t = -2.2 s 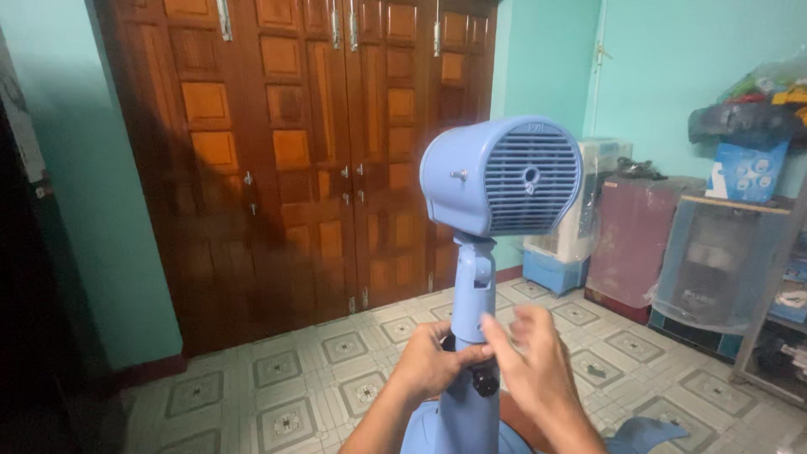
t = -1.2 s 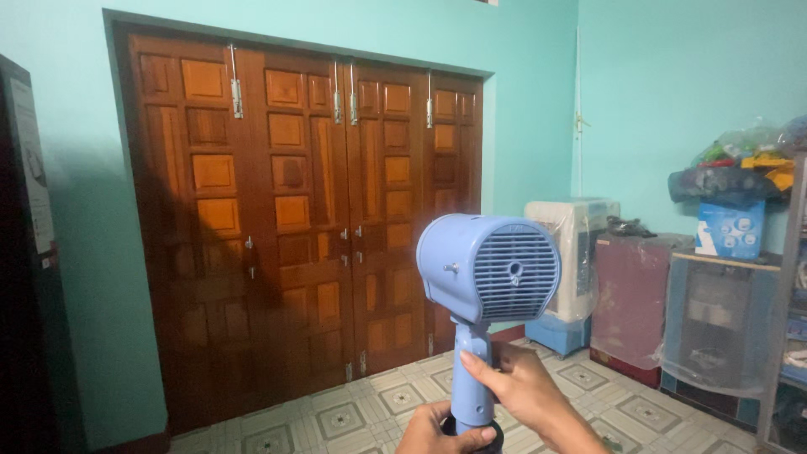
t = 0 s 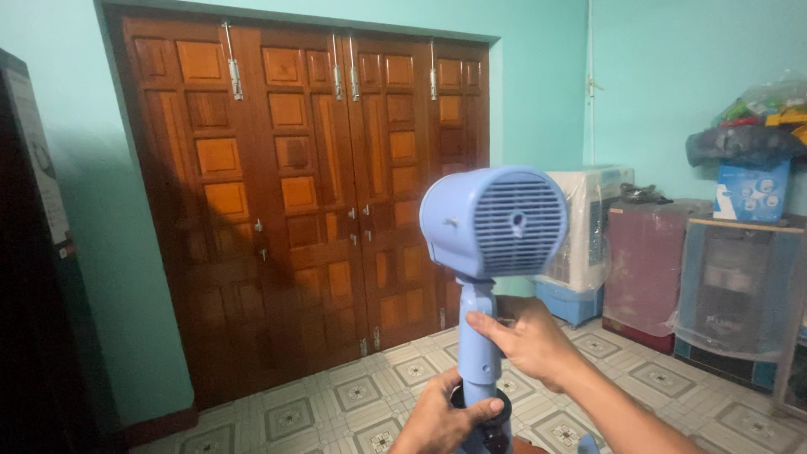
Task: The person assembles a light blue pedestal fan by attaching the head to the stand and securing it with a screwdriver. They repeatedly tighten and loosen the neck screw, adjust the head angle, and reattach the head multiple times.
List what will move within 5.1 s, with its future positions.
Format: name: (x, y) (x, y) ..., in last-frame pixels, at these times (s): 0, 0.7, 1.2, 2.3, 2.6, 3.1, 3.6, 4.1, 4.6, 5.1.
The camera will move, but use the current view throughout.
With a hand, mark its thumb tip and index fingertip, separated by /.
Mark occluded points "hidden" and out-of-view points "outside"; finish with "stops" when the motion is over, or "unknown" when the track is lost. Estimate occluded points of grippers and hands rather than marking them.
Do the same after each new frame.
light blue fan motor head: (490, 235) (490, 235) (490, 245) (487, 252) (484, 253) (481, 272) (474, 256) (494, 264) stops
right hand: (471, 319)/(469, 311) (470, 320)/(469, 320) (469, 329)/(468, 313) (469, 337)/(466, 328) (468, 340)/(465, 334) (469, 353)/(475, 342) (468, 340)/(476, 339) (475, 364)/(481, 359) (475, 359)/(481, 359) (478, 363)/(475, 350)

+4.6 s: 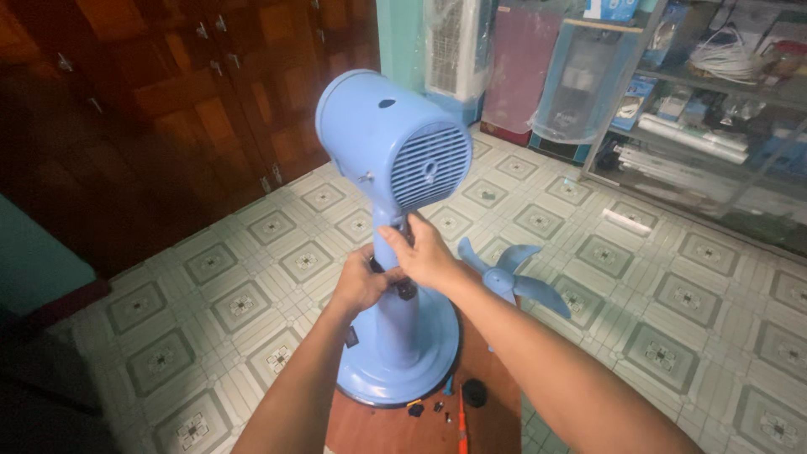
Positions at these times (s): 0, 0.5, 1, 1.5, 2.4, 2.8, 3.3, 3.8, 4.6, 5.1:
orange screwdriver: (463, 429) (463, 429) (463, 429) (470, 449) (474, 390) (472, 364) (465, 371) (471, 352) (442, 303) (448, 310)
small metal screw: hidden hidden hidden hidden (437, 361) (436, 321) (422, 316) (419, 295) (407, 260) (405, 261)
left hand: (405, 271)/(399, 256) (408, 271)/(400, 256) (417, 326)/(373, 317) (462, 439)/(458, 428) (429, 362)/(430, 362) (425, 317)/(430, 317) (414, 306)/(418, 309) (412, 284)/(418, 292) (399, 262)/(412, 262) (398, 263)/(413, 262)
right hand: (383, 231)/(388, 226) (386, 235)/(382, 220) (446, 327)/(451, 320) (463, 433)/(477, 433) (475, 413)/(473, 403) (469, 383)/(462, 363) (462, 380)/(455, 359) (466, 364)/(462, 335) (450, 335)/(443, 292) (447, 331)/(443, 293)

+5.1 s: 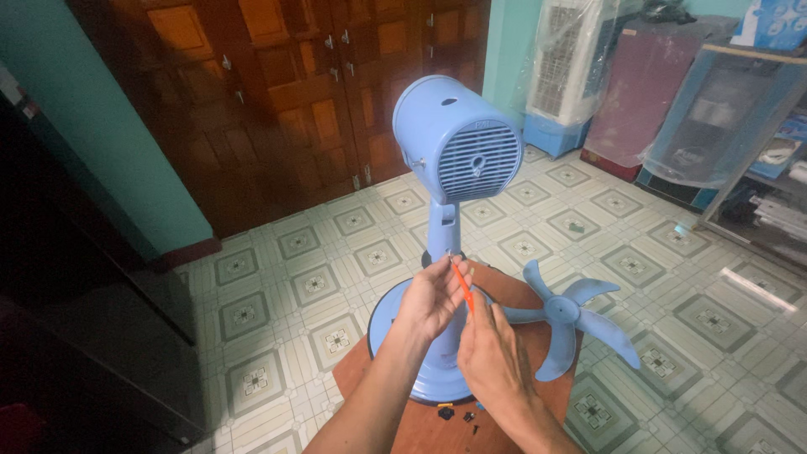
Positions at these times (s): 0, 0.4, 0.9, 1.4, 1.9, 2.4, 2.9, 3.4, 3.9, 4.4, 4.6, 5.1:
orange screwdriver: (465, 290) (466, 288) (469, 288) (469, 285) (466, 281) (463, 277) (461, 277) (461, 277) (462, 274) (463, 283) (465, 290) (458, 273)
left hand: (443, 257)/(458, 259) (441, 255)/(459, 257) (443, 256)/(459, 258) (443, 254)/(460, 259) (444, 256)/(460, 257) (443, 254)/(460, 256) (442, 254)/(460, 257) (436, 248)/(438, 259) (452, 254)/(440, 210) stops
right hand: (470, 319)/(474, 285) (473, 318)/(476, 285) (479, 313)/(481, 288) (480, 315)/(481, 285) (477, 319)/(478, 280) (475, 321)/(474, 275) (473, 322)/(472, 273) (470, 314)/(475, 276) (470, 307)/(478, 279) (473, 292)/(467, 294) (459, 292)/(473, 294) (462, 286)/(474, 290)

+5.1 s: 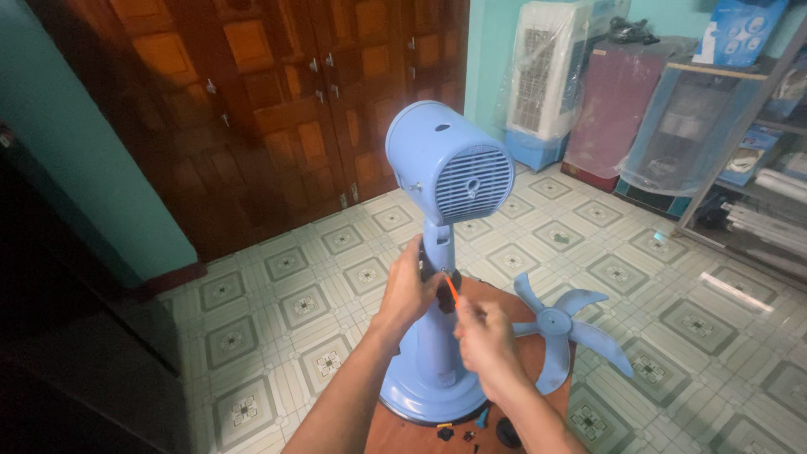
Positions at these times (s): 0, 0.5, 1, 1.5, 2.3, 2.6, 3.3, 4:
right hand: (459, 305)/(471, 309) (469, 302)/(460, 313) (459, 304)/(464, 310) (462, 299)/(464, 304) (464, 295)/(467, 297) (464, 291)/(459, 293) (454, 298)/(459, 297) (459, 296)/(464, 291)

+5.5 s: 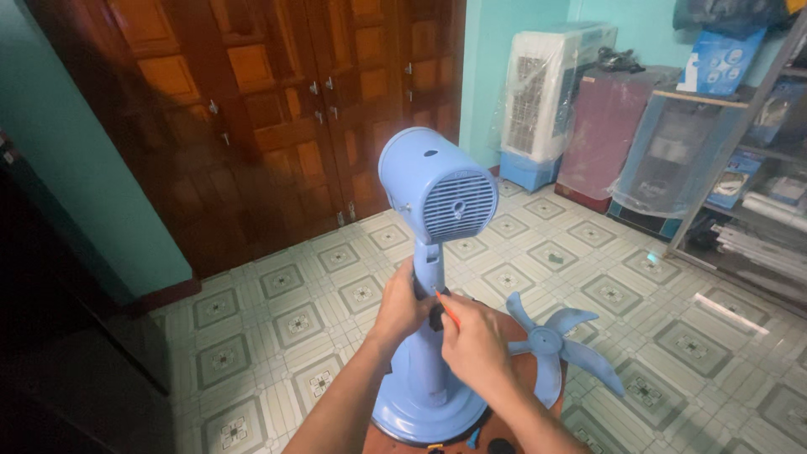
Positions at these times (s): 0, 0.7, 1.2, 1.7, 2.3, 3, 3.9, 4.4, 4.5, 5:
light blue fan motor head: (436, 192) (436, 192) (436, 192) (436, 192) (436, 192) (436, 192) (410, 174) (415, 153) (415, 154) (410, 158)
orange screwdriver: (448, 310) (474, 337) (474, 408) outside (498, 410) (522, 361) (507, 204) (512, 176) (513, 175) (514, 164)
small dark screw: hidden outside outside (481, 453) (479, 403) (500, 363) (495, 196) (492, 167) (493, 168) hidden
left hand: (438, 300)/(423, 261) (463, 370)/(409, 312) (461, 453)/(446, 433) outside (459, 407)/(466, 402) (476, 348)/(481, 357) (457, 222)/(385, 132) (464, 199)/(390, 109) (463, 200)/(388, 110) (464, 206)/(388, 113)
right hand: (445, 314)/(443, 293) (484, 361)/(483, 330) (487, 425)/(481, 401) outside (508, 419)/(492, 399) (503, 362)/(497, 341) (481, 198)/(470, 195) (484, 168)/(470, 167) (484, 169)/(470, 167) (495, 148)/(481, 156)

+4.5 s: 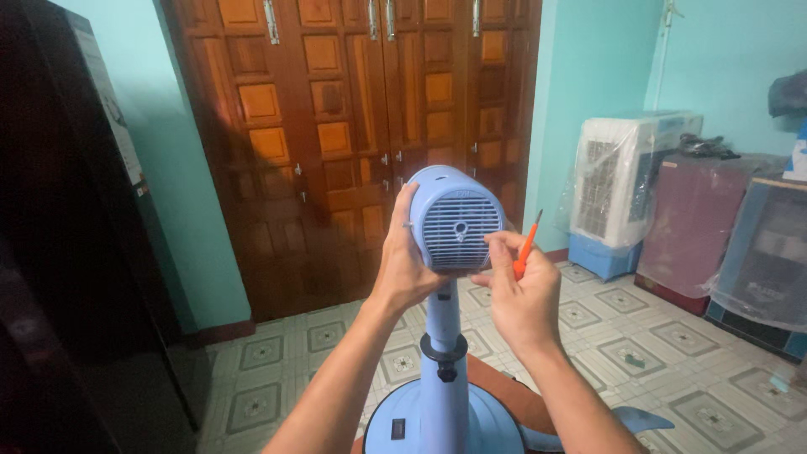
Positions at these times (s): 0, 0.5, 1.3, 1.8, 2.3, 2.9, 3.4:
orange screwdriver: (526, 250) (539, 241) (510, 186) (509, 188) (507, 189) (515, 173) (512, 174)
right hand: (494, 241)/(485, 239) (518, 223)/(506, 230) (491, 183)/(475, 196) (487, 185)/(473, 201) (487, 186)/(468, 197) (495, 173)/(481, 190) (495, 176)/(478, 190)

